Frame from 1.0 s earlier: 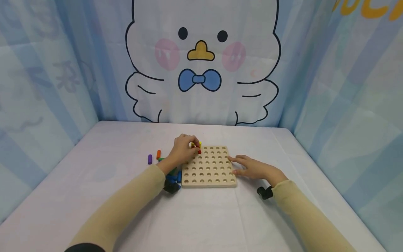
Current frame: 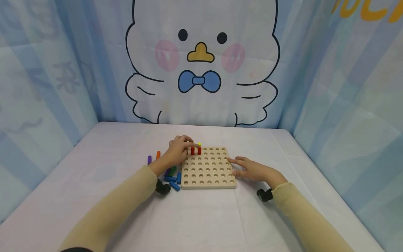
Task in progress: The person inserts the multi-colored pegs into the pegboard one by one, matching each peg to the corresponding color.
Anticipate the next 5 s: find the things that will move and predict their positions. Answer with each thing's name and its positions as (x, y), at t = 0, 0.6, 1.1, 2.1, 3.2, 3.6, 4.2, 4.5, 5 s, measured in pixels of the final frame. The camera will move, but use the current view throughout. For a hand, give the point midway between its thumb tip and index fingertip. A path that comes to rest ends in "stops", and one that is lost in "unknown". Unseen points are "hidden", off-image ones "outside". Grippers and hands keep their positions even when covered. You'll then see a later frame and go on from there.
orange peg: (158, 155) (157, 155) (157, 156) (162, 151) (176, 147) (184, 151) (186, 156) stops
left hand: (194, 146) (176, 146) (158, 154) (162, 151) (180, 144) (186, 147) (189, 151) (190, 154) (182, 148)

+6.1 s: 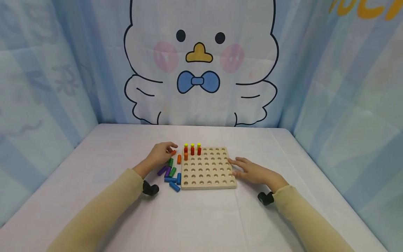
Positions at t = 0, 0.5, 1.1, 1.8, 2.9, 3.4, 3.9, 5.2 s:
orange peg: (173, 153) (175, 148) (182, 144) (190, 150) (192, 157) stops
left hand: (176, 151) (179, 148) (185, 144) (191, 146) (194, 154) (193, 152) (188, 148) (183, 155)

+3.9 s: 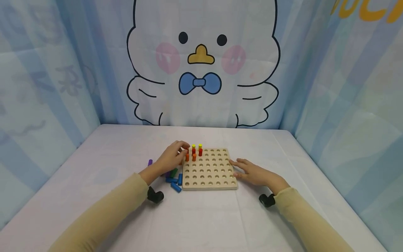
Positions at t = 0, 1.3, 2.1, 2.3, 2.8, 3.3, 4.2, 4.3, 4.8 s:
orange peg: hidden (181, 157) (181, 150) (182, 149) (184, 147) (187, 146) (194, 150) (195, 150) (199, 153)
left hand: (190, 148) (184, 156) (184, 149) (185, 148) (187, 145) (190, 145) (196, 147) (197, 147) (201, 150)

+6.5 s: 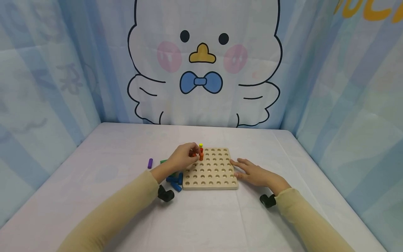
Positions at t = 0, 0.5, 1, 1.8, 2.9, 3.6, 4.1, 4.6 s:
green peg: (164, 161) hidden hidden (169, 161) (172, 152) (177, 155) (179, 155) (182, 158)
left hand: (201, 156) (191, 151) (178, 155) (172, 161) (176, 153) (180, 152) (182, 152) (185, 154)

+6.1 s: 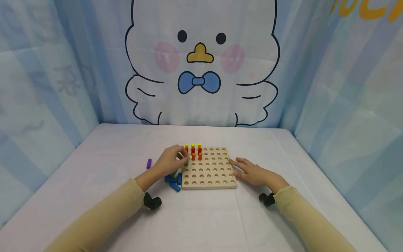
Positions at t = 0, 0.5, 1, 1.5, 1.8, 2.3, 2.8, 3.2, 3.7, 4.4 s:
green peg: hidden hidden hidden (173, 161) (173, 158) (173, 155) (178, 160) (182, 158) (185, 158) (191, 158)
left hand: (190, 158) (183, 155) (178, 158) (177, 160) (178, 160) (177, 158) (180, 155) (183, 152) (187, 151) (193, 154)

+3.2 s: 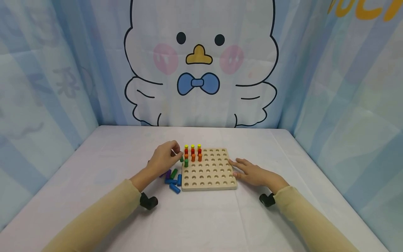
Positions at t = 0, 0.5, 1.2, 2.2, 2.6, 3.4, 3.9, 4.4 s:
green peg: (181, 159) (185, 159) (190, 159) (193, 164) stops
left hand: (183, 153) (186, 152) (193, 155) (196, 160) (195, 162) (186, 162) (179, 169) (178, 174)

